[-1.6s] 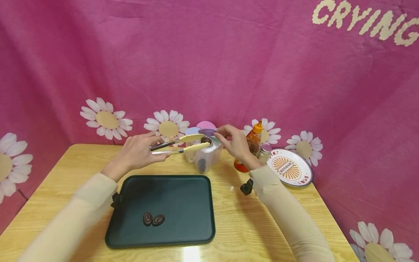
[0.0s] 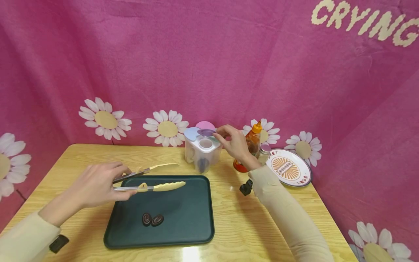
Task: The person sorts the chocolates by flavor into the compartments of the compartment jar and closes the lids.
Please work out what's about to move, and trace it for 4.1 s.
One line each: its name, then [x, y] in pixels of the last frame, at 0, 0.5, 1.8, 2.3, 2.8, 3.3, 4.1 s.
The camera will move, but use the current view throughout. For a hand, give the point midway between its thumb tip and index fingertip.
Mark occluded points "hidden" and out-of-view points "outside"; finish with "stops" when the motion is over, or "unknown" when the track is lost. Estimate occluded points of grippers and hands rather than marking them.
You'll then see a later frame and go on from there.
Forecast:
metal tongs with yellow tips: [147, 180] [130, 206] [127, 224] [133, 219] [133, 216] [132, 214] [152, 181]
oval dark chocolate: [157, 220] [157, 220] [157, 220] [163, 215] [163, 209] [164, 208] [184, 175]
left hand: [140, 182] [122, 209] [120, 229] [127, 224] [128, 220] [126, 220] [144, 186]

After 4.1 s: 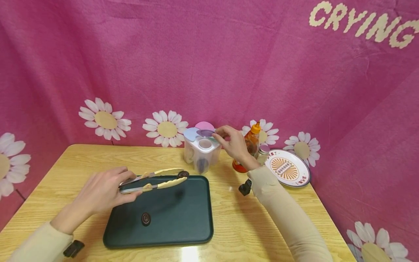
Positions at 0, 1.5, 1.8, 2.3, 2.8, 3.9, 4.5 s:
metal tongs with yellow tips: [152, 180] [177, 146] [172, 151] [146, 169] [125, 192] [107, 236] [113, 225]
oval dark chocolate: [146, 219] [146, 219] [146, 219] [146, 219] [146, 219] [146, 219] [149, 208]
left hand: [144, 185] [171, 150] [163, 156] [138, 175] [117, 200] [103, 242] [108, 231]

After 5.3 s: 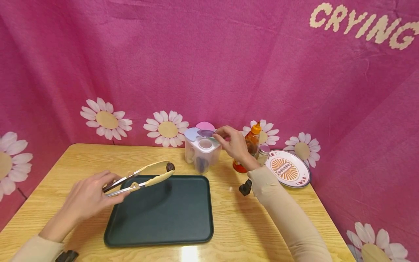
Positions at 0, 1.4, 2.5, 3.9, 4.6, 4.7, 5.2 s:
metal tongs with yellow tips: [137, 180] [177, 147] [124, 160] [96, 176] stops
left hand: [131, 186] [171, 152] [121, 165] [93, 187] [96, 173] [97, 169] [122, 152]

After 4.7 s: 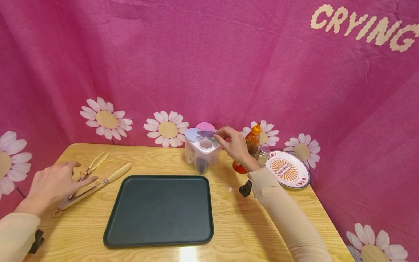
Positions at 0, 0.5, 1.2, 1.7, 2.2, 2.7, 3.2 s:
purple flip lid of the compartment jar: [206, 134] [206, 133] [206, 133] [207, 133] [207, 136] [207, 141] [206, 144]
left hand: [96, 169] [122, 152] [181, 140] [202, 132] [206, 137] [206, 142] [205, 147]
right hand: [217, 135] [217, 135] [217, 135] [217, 135] [217, 138] [215, 143] [213, 147]

